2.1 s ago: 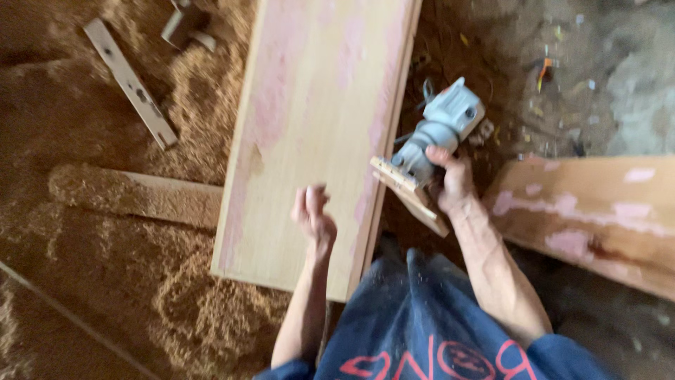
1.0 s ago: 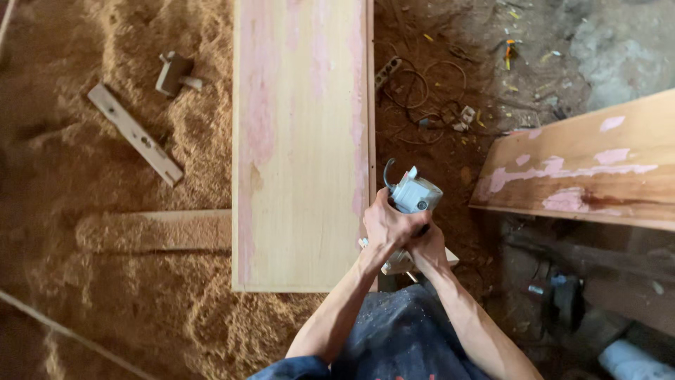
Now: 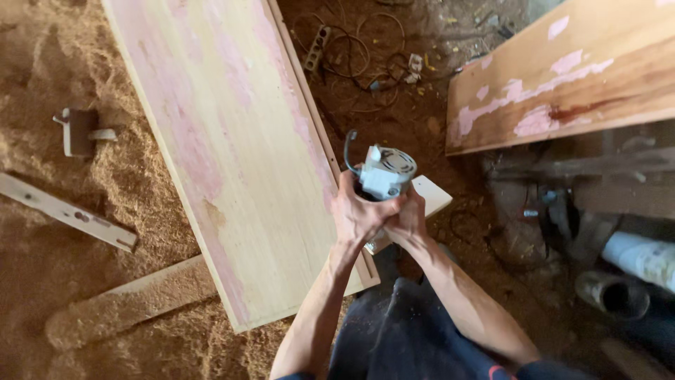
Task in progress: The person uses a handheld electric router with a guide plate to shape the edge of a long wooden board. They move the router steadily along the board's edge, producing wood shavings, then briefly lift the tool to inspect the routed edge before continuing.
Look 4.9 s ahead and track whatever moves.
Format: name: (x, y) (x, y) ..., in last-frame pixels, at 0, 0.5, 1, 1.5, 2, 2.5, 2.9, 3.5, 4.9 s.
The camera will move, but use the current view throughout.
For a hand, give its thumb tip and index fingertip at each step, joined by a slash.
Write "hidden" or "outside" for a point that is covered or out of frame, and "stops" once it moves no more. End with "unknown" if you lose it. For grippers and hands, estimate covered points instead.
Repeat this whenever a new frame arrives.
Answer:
grey electric router with white guide plate: (384, 184) (396, 168) (380, 150) (389, 189) (381, 211) (372, 217) (366, 213) (366, 210) (369, 202)
left hand: (400, 198)/(361, 176) (381, 141)/(376, 132) (370, 129)/(356, 118) (315, 184)/(296, 167) (337, 190)/(315, 160) (347, 194)/(322, 155) (346, 187)/(325, 154) (349, 184)/(326, 155) (348, 182)/(330, 157)
right hand: (390, 188)/(384, 172) (380, 176)/(397, 155) (362, 166)/(383, 138) (359, 192)/(367, 172) (351, 215)/(385, 188) (354, 216)/(381, 194) (356, 207)/(363, 190) (357, 205)/(367, 186) (357, 197)/(369, 179)

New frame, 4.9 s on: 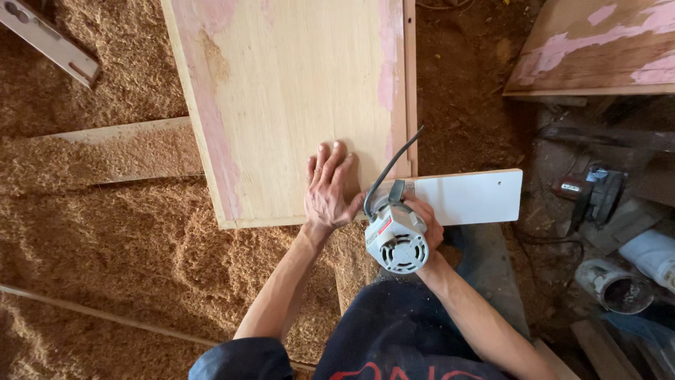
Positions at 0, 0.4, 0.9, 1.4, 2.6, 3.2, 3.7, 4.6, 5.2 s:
grey electric router with white guide plate: (398, 235) (397, 228) (397, 216) (398, 210) (416, 131) (415, 233) (412, 228) (411, 205) (418, 185)
left hand: (369, 192)/(349, 153) (352, 178)/(349, 153) (351, 175)/(350, 154) (351, 175)/(349, 154) (359, 178)/(359, 157) (376, 193)/(365, 154) (377, 204)/(382, 172) (382, 191)/(384, 161) (386, 179)/(386, 151)
right hand: (382, 222)/(405, 206) (383, 212)/(402, 198) (381, 203)/(403, 189) (380, 198)/(403, 184) (378, 141)/(400, 112) (404, 224)/(412, 198) (389, 221)/(406, 194) (387, 196)/(412, 171) (386, 186)/(407, 158)

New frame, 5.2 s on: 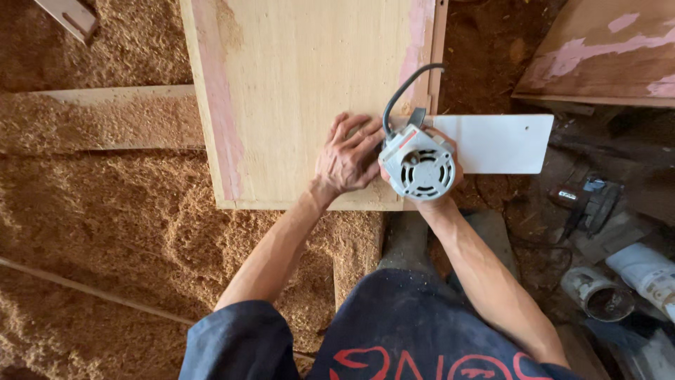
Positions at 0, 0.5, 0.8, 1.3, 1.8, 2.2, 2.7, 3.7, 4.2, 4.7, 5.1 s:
grey electric router with white guide plate: (419, 164) (422, 152) (415, 160) (383, 165) (392, 158) (394, 144) (405, 134) (389, 136) (394, 122) (398, 116) (379, 134)
left hand: (385, 158)/(386, 128) (383, 150)/(385, 121) (382, 160)/(382, 130) (363, 162)/(366, 127) (369, 151)/(373, 117) (366, 148)/(367, 114) (371, 142)/(373, 108) (365, 148)/(361, 114) (363, 141)/(362, 104) (364, 136)/(365, 100) (356, 151)/(350, 119)
right hand: (385, 164)/(408, 135) (387, 157)/(400, 129) (379, 159)/(416, 130) (381, 148)/(400, 133) (377, 145)/(403, 126) (374, 141)/(405, 117) (374, 139)/(412, 105) (368, 136)/(410, 102) (362, 132)/(406, 96) (363, 128)/(399, 95) (360, 137)/(394, 105)

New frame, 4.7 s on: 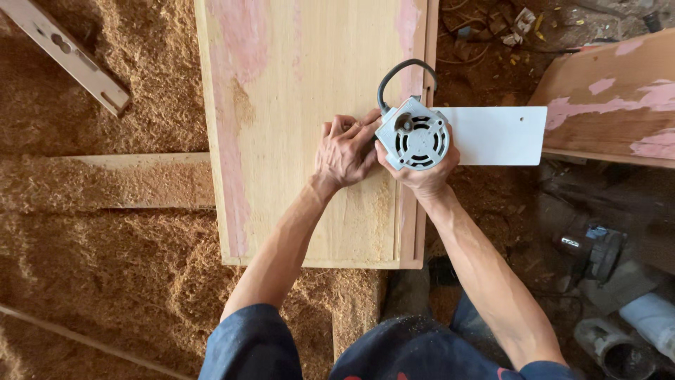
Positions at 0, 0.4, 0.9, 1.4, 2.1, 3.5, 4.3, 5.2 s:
grey electric router with white guide plate: (413, 136) (394, 152) (378, 168) (383, 168) (384, 160) (391, 132) (385, 125) (368, 108)
left hand: (380, 153)/(383, 119) (371, 167)/(367, 136) (359, 168)/(364, 131) (359, 161)/(366, 126) (358, 156)/(363, 122) (355, 137)/(361, 100) (361, 134)/(348, 82) (403, 131)/(360, 79)
right hand: (379, 145)/(415, 116) (375, 154)/(410, 125) (377, 148)/(398, 134) (368, 153)/(395, 136) (365, 149)/(397, 129) (361, 127)/(398, 98) (359, 135)/(401, 96) (407, 135)/(414, 79)

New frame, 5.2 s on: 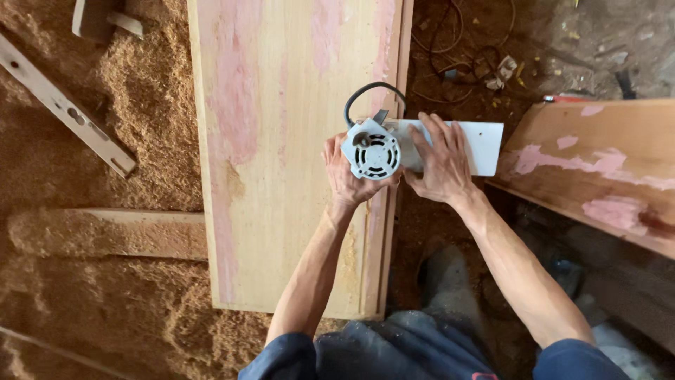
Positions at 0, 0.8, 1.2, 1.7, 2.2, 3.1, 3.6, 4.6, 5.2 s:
grey electric router with white guide plate: (373, 151) (382, 141) (383, 139) (385, 137) (385, 138) (395, 128) (399, 119) (391, 121) (392, 117)
left hand: (403, 172)/(366, 129) (413, 162)/(397, 135) (414, 157)/(399, 134) (418, 155)/(396, 128) (418, 157)/(398, 132) (421, 150)/(398, 118) (423, 150)/(394, 112) (421, 147)/(393, 112) (420, 144)/(390, 106)
right hand: (408, 173)/(413, 126) (416, 179)/(413, 128) (413, 179)/(414, 123) (414, 178)/(414, 123) (414, 179)/(413, 123) (417, 172)/(423, 116) (413, 165)/(420, 113) stops

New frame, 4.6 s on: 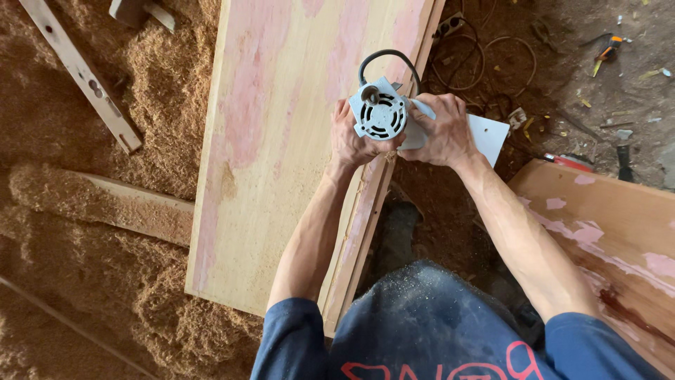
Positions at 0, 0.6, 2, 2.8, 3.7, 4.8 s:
grey electric router with white guide plate: (380, 112) (381, 108) (379, 101) (384, 96) (445, 130) (416, 115)
left hand: (405, 138)/(381, 102) (404, 135)/(379, 97) (402, 127)/(380, 90) (405, 122)/(382, 83) (449, 171)/(411, 137) (436, 164)/(388, 137)
right hand: (398, 159)/(403, 105) (399, 156)/(408, 103) (398, 148)/(406, 97) (404, 142)/(411, 89) (419, 167)/(426, 134) (423, 146)/(417, 121)

